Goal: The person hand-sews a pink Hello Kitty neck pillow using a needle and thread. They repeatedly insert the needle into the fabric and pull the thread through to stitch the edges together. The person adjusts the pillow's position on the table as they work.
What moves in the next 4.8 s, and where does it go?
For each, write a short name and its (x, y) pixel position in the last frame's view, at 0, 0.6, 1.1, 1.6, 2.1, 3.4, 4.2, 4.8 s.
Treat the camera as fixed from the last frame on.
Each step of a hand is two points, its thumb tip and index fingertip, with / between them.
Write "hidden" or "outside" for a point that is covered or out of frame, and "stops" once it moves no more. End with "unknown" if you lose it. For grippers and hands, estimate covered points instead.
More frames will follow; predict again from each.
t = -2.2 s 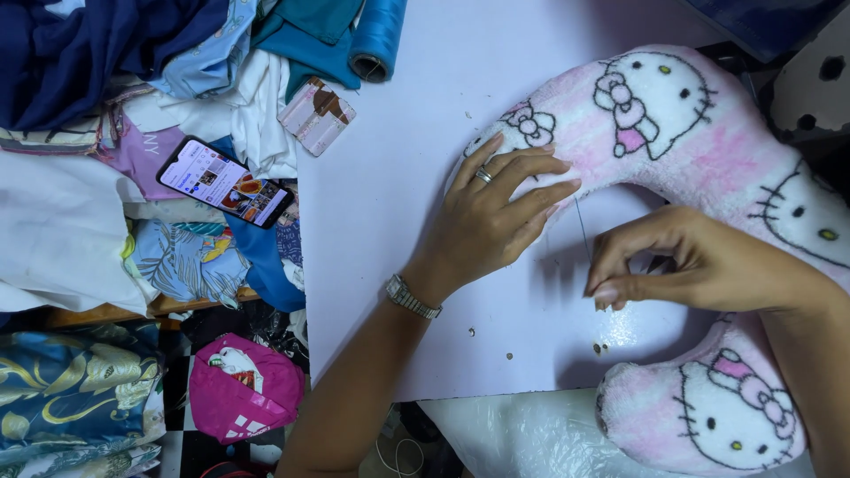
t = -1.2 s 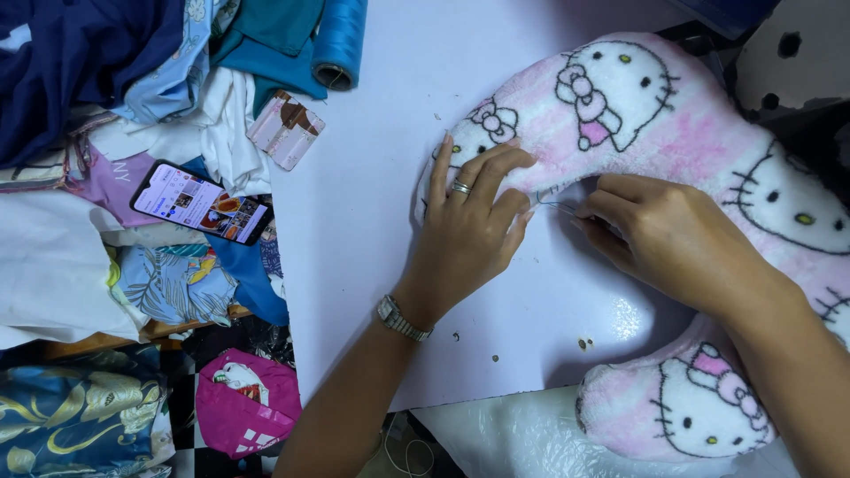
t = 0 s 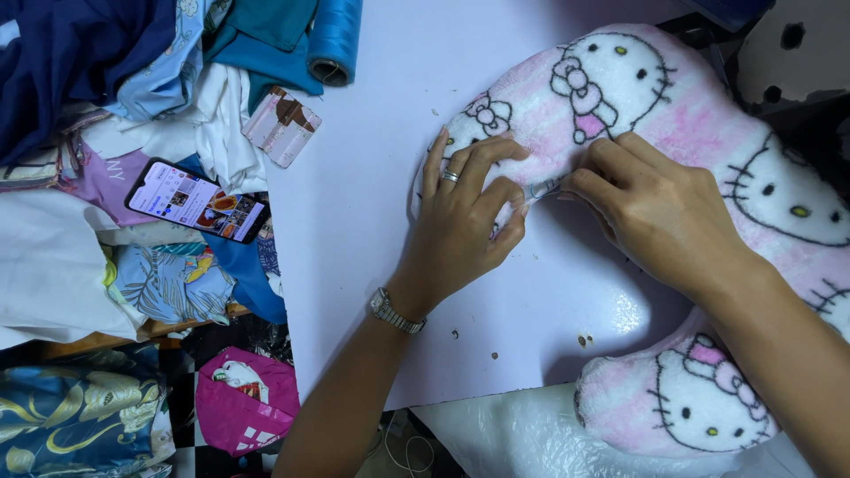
sewing needle with thread: (555, 194) (562, 187) (562, 188) (543, 199) (527, 211) (542, 203) (543, 196) (540, 195)
left hand: (519, 198)/(513, 206) (518, 191)/(508, 202) (516, 191)/(506, 201) (519, 195)/(527, 204) (518, 202)/(524, 203) (517, 206)/(519, 173) (511, 206)/(507, 205) (509, 209)/(506, 206)
right hand: (584, 180)/(579, 184) (619, 174)/(577, 178) (613, 163)/(583, 176) (574, 172)/(565, 188) (548, 189)/(564, 193) (574, 185)/(561, 149) (553, 195)/(564, 188) (550, 188)/(560, 186)

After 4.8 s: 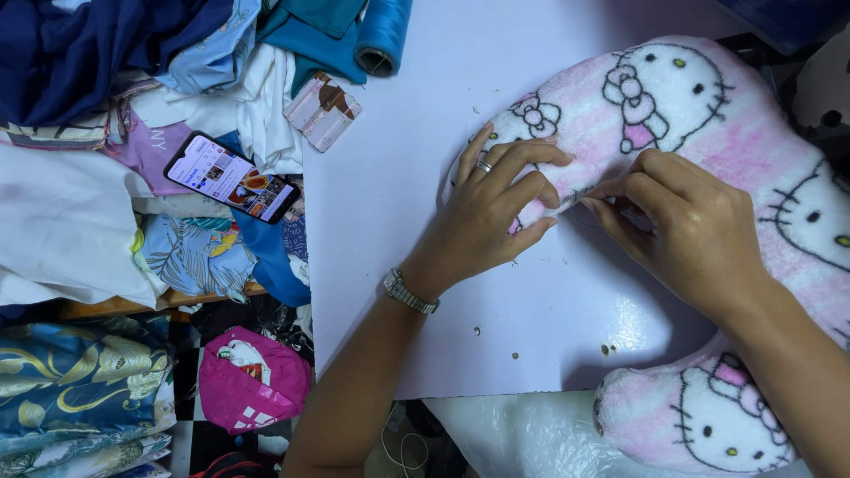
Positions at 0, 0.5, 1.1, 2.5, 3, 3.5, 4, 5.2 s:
sewing needle with thread: (579, 199) (576, 196) (579, 196) (567, 208) (576, 265) (582, 253) (587, 200) (584, 198)
left hand: (547, 211)/(546, 207) (549, 198)/(551, 133) (543, 197)/(558, 162) (557, 214)/(545, 207) (552, 206)/(565, 202) (564, 238)/(552, 220) (543, 205)/(537, 217) (535, 206)/(534, 215)
right hand: (590, 193)/(600, 192) (610, 166)/(603, 181) (616, 167)/(596, 183) (578, 193)/(574, 195) (596, 273)/(576, 272) (599, 257)/(586, 259) (623, 200)/(602, 203) (607, 193)/(603, 197)

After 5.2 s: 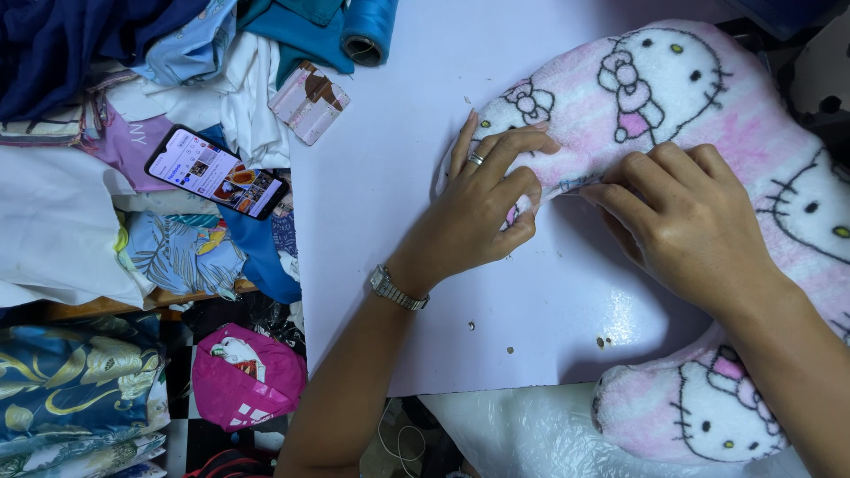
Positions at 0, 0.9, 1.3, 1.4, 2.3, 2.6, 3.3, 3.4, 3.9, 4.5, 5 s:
pink Hello Kitty neck pillow: (741, 143) (736, 143) (737, 142) (735, 140) (732, 143) (732, 142) (681, 175) (676, 169) (728, 164) (743, 140) (741, 146)
sewing needle with thread: (575, 190) (565, 192) (564, 194) (564, 194) (565, 196) (557, 202) (542, 205) (546, 201) (564, 216) (588, 233) (604, 282)
left hand: (526, 198)/(524, 208) (522, 203)/(524, 205) (527, 200)/(525, 205) (528, 198)/(525, 204) (534, 202)/(534, 199) (529, 202)/(542, 205) (534, 202)/(529, 211) (540, 197)/(527, 214) (529, 199)/(548, 190) (553, 224)/(571, 178) (538, 223)/(558, 219)
right hand: (597, 184)/(594, 189) (603, 174)/(584, 187) (607, 175)/(581, 189) (609, 174)/(580, 188) (605, 169)/(576, 184) (578, 171)/(569, 191) (557, 217)/(547, 207) (560, 210)/(547, 206) (588, 222)/(586, 237) (624, 207)/(630, 203) (634, 246)/(636, 242)

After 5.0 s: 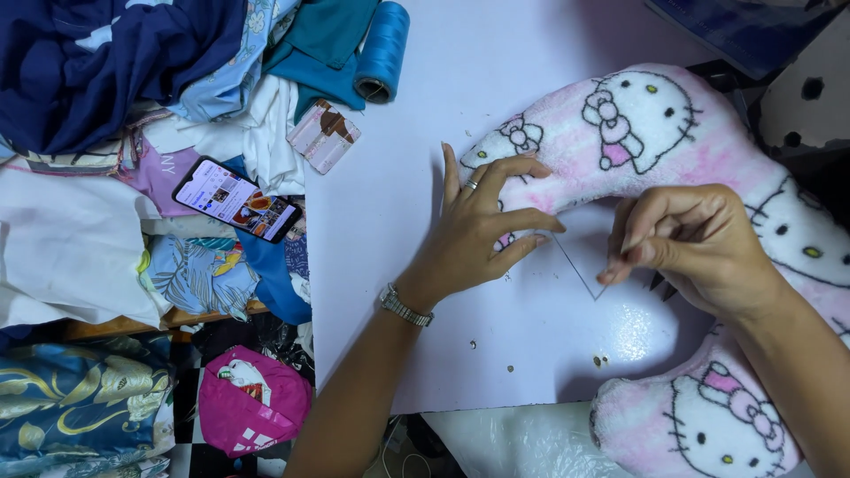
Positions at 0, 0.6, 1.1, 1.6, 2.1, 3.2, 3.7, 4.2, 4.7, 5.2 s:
pink Hello Kitty neck pillow: (720, 162) (739, 162) (767, 152) (763, 156) (764, 167) (753, 153) (740, 154) (711, 163) (711, 152) (702, 147)
sewing needle with thread: (602, 288) (584, 227) (579, 236) (588, 237) (524, 315) (471, 349) (513, 263) (553, 179) (549, 197) (554, 204)
left hand: (540, 237)/(558, 233) (573, 284)/(552, 284) (579, 296)/(559, 306) (563, 278)/(574, 291) (593, 211)/(630, 200) (599, 190)/(646, 173) (582, 285)/(562, 250) (531, 219)/(523, 230) (498, 215)/(520, 212) (486, 214)/(512, 220)
right hand: (628, 254)/(630, 250) (578, 190)/(576, 187) (572, 201)/(570, 206) (580, 201)/(574, 206) (520, 311)/(523, 321) (473, 332)/(465, 347) (612, 168)/(591, 145) (567, 180)/(562, 178) (572, 209)/(573, 197) (572, 213)/(577, 204)

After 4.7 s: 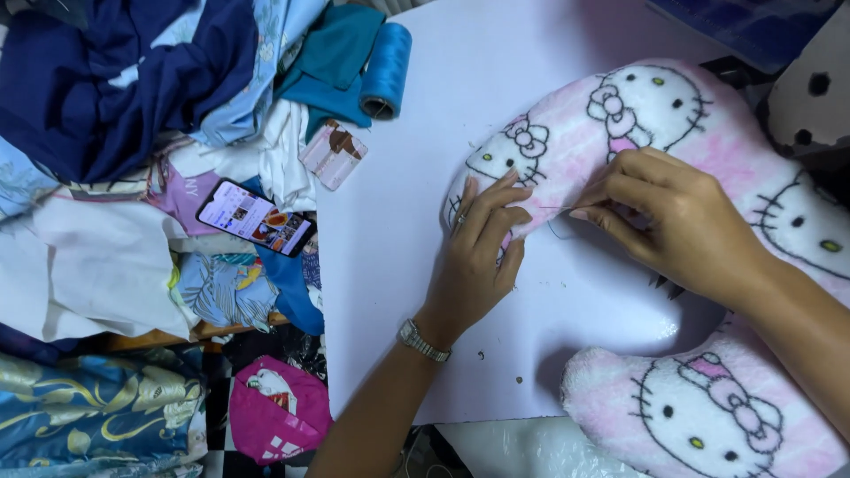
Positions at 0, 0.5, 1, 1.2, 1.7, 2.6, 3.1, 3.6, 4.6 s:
pink Hello Kitty neck pillow: (728, 157) (717, 153) (716, 160) (715, 158) (717, 160) (714, 164) (713, 160) (615, 142) (692, 174)
sewing needle with thread: (558, 208) (563, 215) (564, 213) (562, 211) (561, 212) (569, 213) (559, 221) (555, 226) (600, 311)
left hand: (505, 228)/(528, 225) (493, 228)/(520, 233) (493, 229)/(523, 233) (496, 230)/(521, 234) (526, 219)/(515, 231) (521, 219)/(516, 231) (512, 233)/(526, 226) (533, 231)/(529, 235) (538, 240)/(514, 237)
right hand: (582, 220)/(583, 207) (583, 224)/(588, 214) (581, 220)/(587, 213) (577, 218)/(583, 210) (583, 200)/(583, 202) (599, 189)/(576, 196) (600, 190)/(574, 206) (555, 228)/(551, 203) (607, 300)/(601, 299)

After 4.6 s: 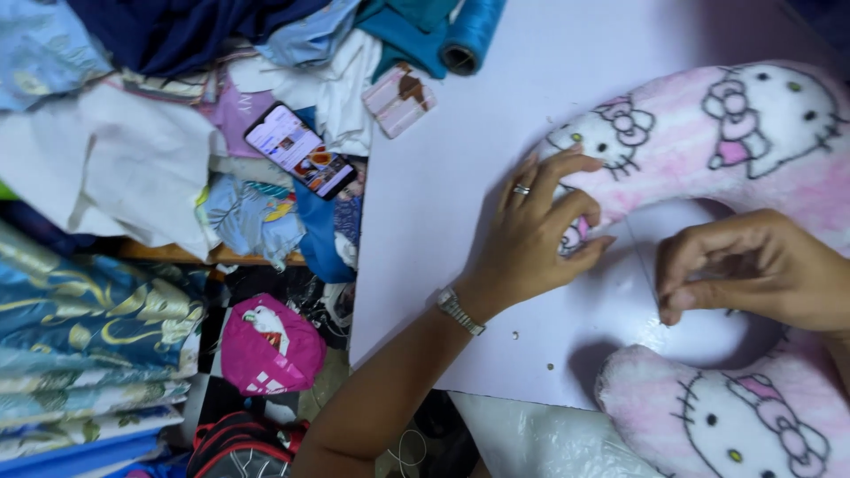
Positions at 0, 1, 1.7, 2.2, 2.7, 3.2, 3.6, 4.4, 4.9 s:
pink Hello Kitty neck pillow: (810, 193) (832, 190) (841, 191) (843, 191) (844, 189) (841, 190) (835, 195) (763, 172) (726, 161)
sewing needle with thread: (661, 316) (618, 223) (623, 219) (621, 217) (630, 220) (621, 226) hidden hidden hidden
left hand: (607, 231)/(585, 223) (582, 215)/(579, 222) (576, 208)/(574, 218) (581, 209)/(574, 215) (580, 208)/(577, 217) (592, 216)/(580, 216) (581, 214)/(587, 224) unknown
right hand: (673, 306)/(666, 304) (639, 245)/(635, 234) (659, 224)/(647, 216) (664, 211)/(646, 210) (674, 206)/(654, 209) (660, 208)/(640, 214) (637, 204)/(631, 213) (639, 196)/(613, 143) (564, 228)/(556, 224)

